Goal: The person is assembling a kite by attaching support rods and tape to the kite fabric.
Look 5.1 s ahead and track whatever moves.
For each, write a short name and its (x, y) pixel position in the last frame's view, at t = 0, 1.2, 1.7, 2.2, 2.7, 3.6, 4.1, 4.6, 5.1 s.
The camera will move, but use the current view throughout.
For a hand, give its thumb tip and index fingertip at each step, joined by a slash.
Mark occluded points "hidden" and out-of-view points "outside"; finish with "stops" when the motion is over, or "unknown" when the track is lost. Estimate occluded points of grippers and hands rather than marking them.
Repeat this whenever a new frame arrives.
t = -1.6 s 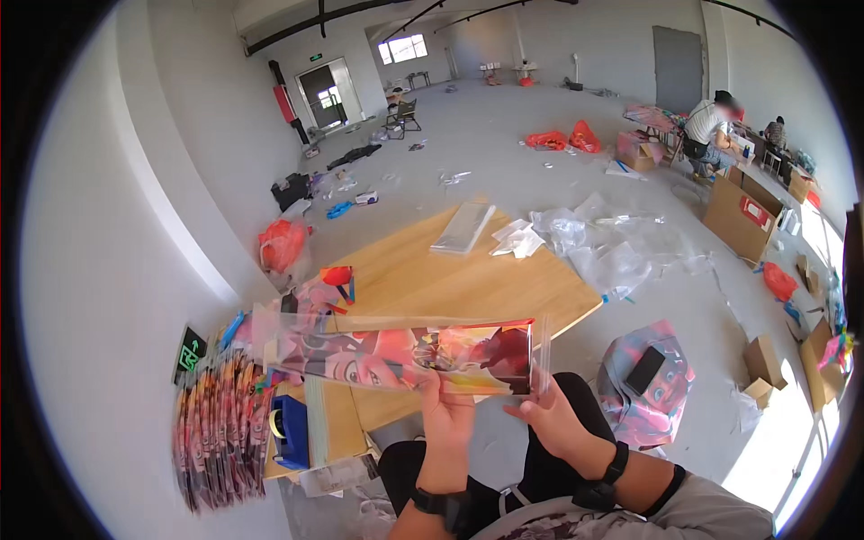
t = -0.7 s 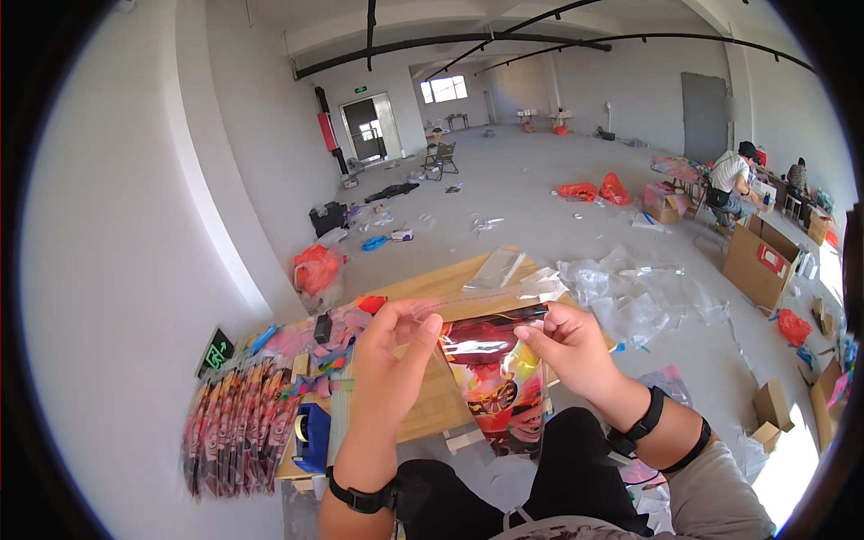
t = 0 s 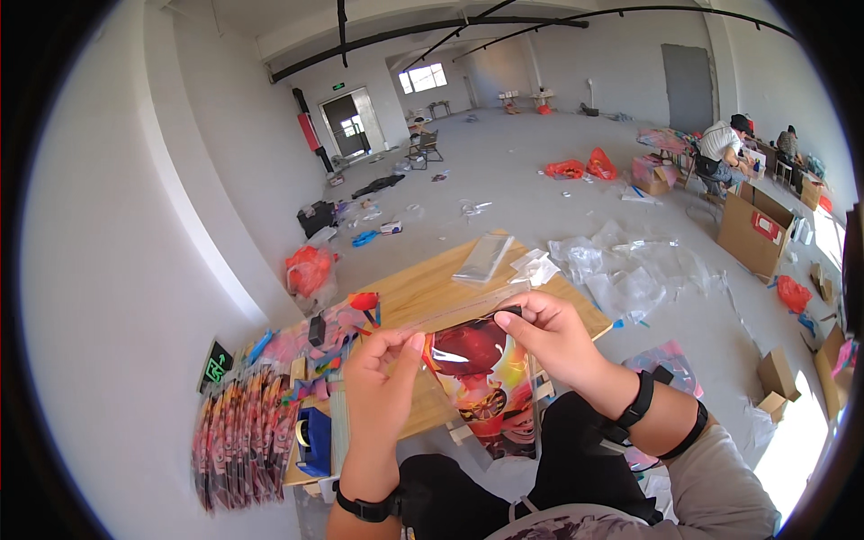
folded kite in clear plastic sleeve: (486, 378) (474, 375) (469, 359) (464, 372) (475, 333) (391, 395) (186, 458) (187, 425) (195, 414)
left hand: (419, 339)/(416, 334) (417, 304)/(426, 301) (399, 298)/(408, 292) (411, 340)/(389, 292) (448, 375)/(451, 369) (394, 444)/(396, 426) (275, 483)/(273, 478) (222, 480)/(225, 478) (219, 467)/(227, 458)
right hand: (498, 317)/(491, 315) (476, 293)/(473, 296) (472, 275)/(463, 258) (479, 298)/(465, 304) (498, 313)/(488, 306) (444, 334)/(433, 333) (461, 418)/(456, 418) (566, 385)/(558, 388) (561, 389)/(554, 395)

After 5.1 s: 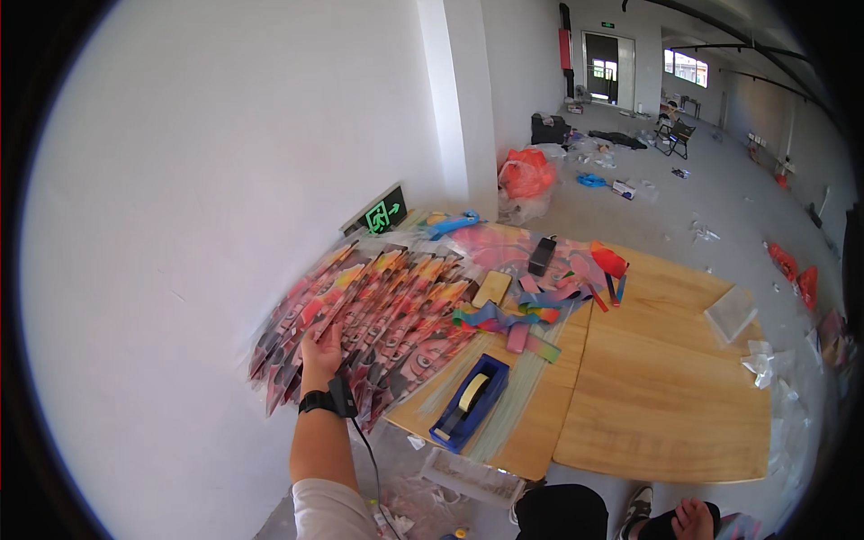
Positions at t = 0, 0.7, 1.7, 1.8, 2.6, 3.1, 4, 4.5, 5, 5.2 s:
folded kite in clear plastic sleeve: (335, 300) (316, 335) (316, 335) (316, 335) hidden hidden hidden hidden hidden hidden
left hand: (307, 328)/(324, 323) (268, 428)/(279, 426) (340, 364)/(328, 334) (347, 363)/(336, 334) (507, 475)/(507, 454) (720, 535)/(721, 530) (711, 529)/(718, 518) (716, 531)/(718, 525) (722, 530)/(723, 526) (725, 531)/(729, 527)

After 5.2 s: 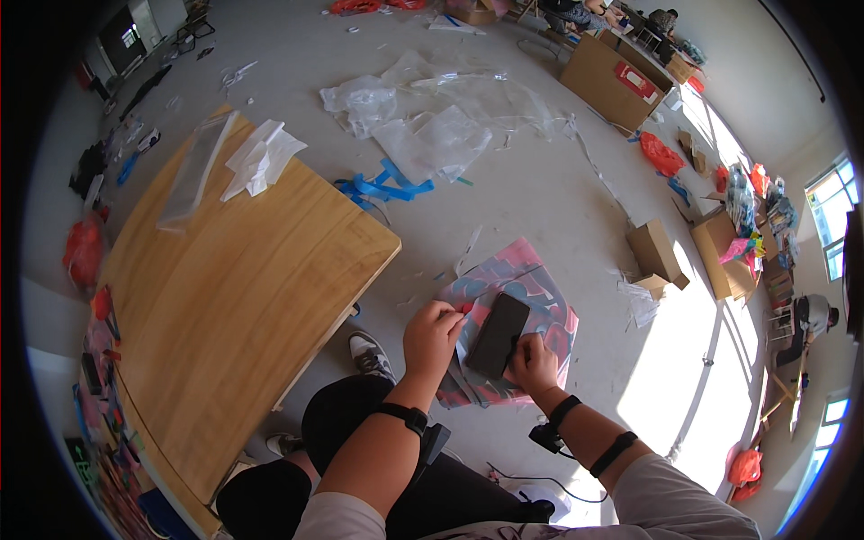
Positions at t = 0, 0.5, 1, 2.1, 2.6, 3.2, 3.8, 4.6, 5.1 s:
pink cartoon-print kite fabric: (509, 320) (509, 319) (507, 318) (521, 344) (518, 348) (523, 342) (569, 340) (646, 398) (697, 424)
black smartphone: (498, 335) (498, 335) (498, 333) (495, 308) hidden hidden (495, 335) stops
left hand: (463, 320)/(459, 315) (466, 321)/(462, 317) (468, 334)/(456, 333) (499, 353)/(488, 346) (494, 346)/(483, 339) (498, 336)/(487, 330) (527, 395)/(519, 384) (573, 466)/(576, 434) (566, 493)/(556, 475)
right hand: (520, 347)/(524, 343) (519, 347)/(523, 343) (515, 342)/(526, 329) (496, 284)/(486, 279) (499, 316)/(487, 317) (523, 320)/(515, 306) (617, 340)/(615, 326) (715, 405)/(720, 391) (823, 379)/(829, 368)

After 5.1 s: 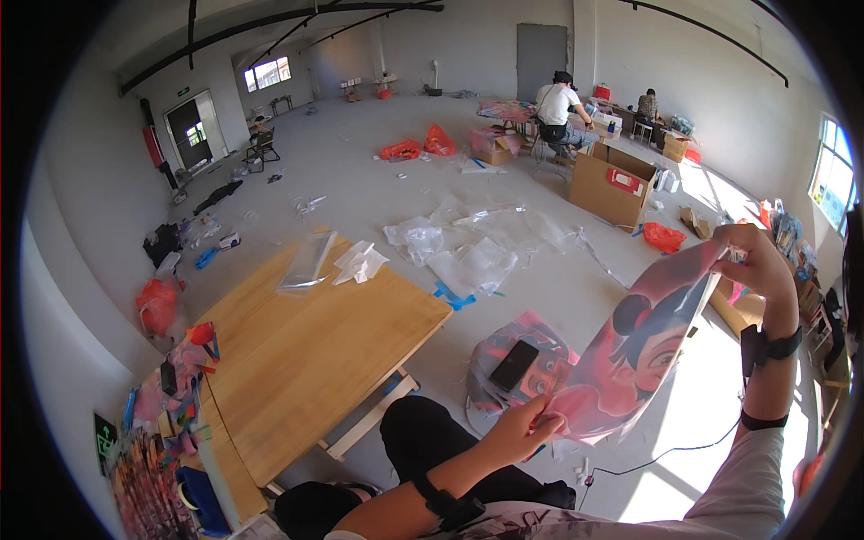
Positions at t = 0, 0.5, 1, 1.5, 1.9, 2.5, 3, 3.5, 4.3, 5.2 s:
pink cartoon-print kite fabric: (635, 348) (408, 365) (336, 399) (311, 396) (300, 391) (296, 389) (299, 388) (296, 389) (297, 388) (294, 368)
left hand: (561, 424)/(554, 418) (339, 423)/(330, 414) (268, 441)/(265, 446) (251, 435)/(248, 438) (262, 430)/(247, 421) (274, 425)/(259, 415) (275, 425)/(259, 415) (274, 424)/(258, 414) (311, 415)/(294, 399) (301, 391)/(283, 372)
right hand: (714, 269)/(711, 258) (436, 228)/(416, 193) (319, 314)/(303, 298) (310, 314)/(304, 295) (309, 312)/(310, 288) (315, 295)/(310, 277) (312, 300)/(300, 291) (321, 290)/(311, 277) (365, 368)/(349, 355) (380, 392)/(367, 389)

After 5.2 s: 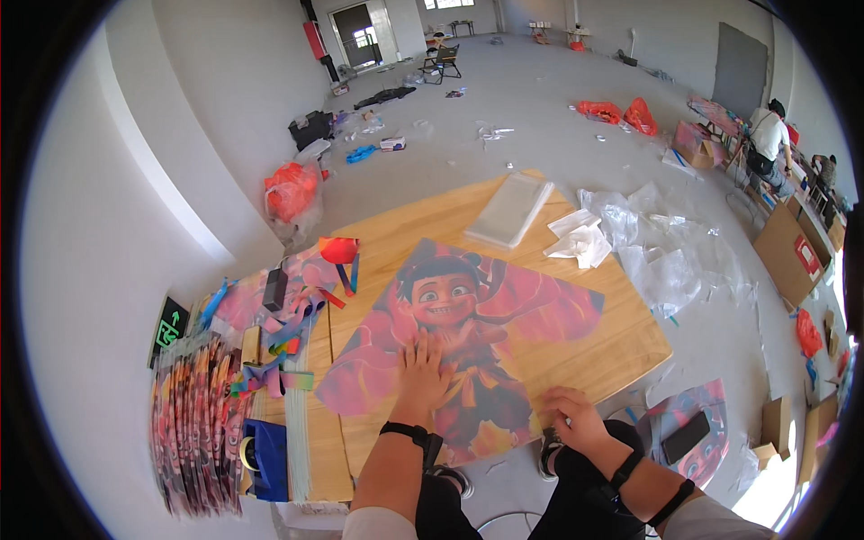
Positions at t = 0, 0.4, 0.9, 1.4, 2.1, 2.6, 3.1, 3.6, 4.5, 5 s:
thin white support rod: hidden hidden hidden hidden hidden hidden hidden hidden (306, 440) (286, 501)
left hand: (451, 368)/(437, 336) (445, 355)/(429, 324) (483, 381)/(465, 350) unknown
right hand: (557, 418)/(547, 410) (561, 413)/(552, 407) (556, 410)/(551, 406) (562, 409)/(552, 406) (566, 405)/(557, 404) (561, 409)/(555, 405) (561, 407)/(555, 404) (579, 388)/(571, 386) (599, 416)/(590, 415) (595, 422)/(586, 422)

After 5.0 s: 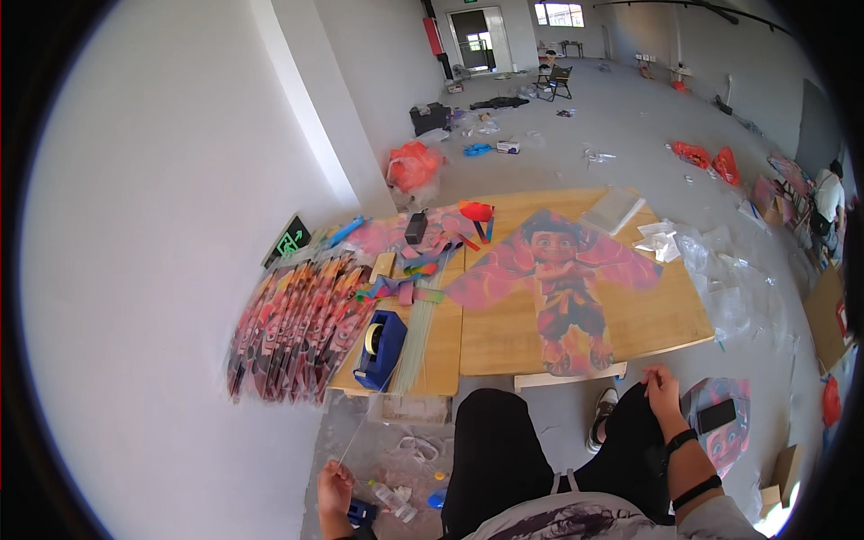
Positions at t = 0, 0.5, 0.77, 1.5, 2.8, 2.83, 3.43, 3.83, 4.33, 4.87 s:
thin white support rod: (379, 394) (560, 401) (607, 402) (655, 387) (653, 373) (653, 373) (655, 375) (652, 377) (650, 369) (577, 408)
left hand: (332, 465)/(338, 472) (473, 461)/(473, 469) (516, 440)/(517, 444) (428, 398)/(419, 380) (413, 417)/(414, 418) (415, 416)/(416, 417) (421, 423)/(414, 416) (423, 427)/(410, 417) (413, 417)/(407, 414) (447, 413)/(439, 402)
right hand: (652, 374)/(645, 372) (565, 430)/(549, 415) (587, 413)/(576, 419) (639, 406)/(628, 406) (645, 404)/(632, 406) (645, 404)/(632, 406) (645, 405)/(633, 407) (641, 406)/(628, 409) (636, 412)/(625, 409) (637, 426)/(626, 414)

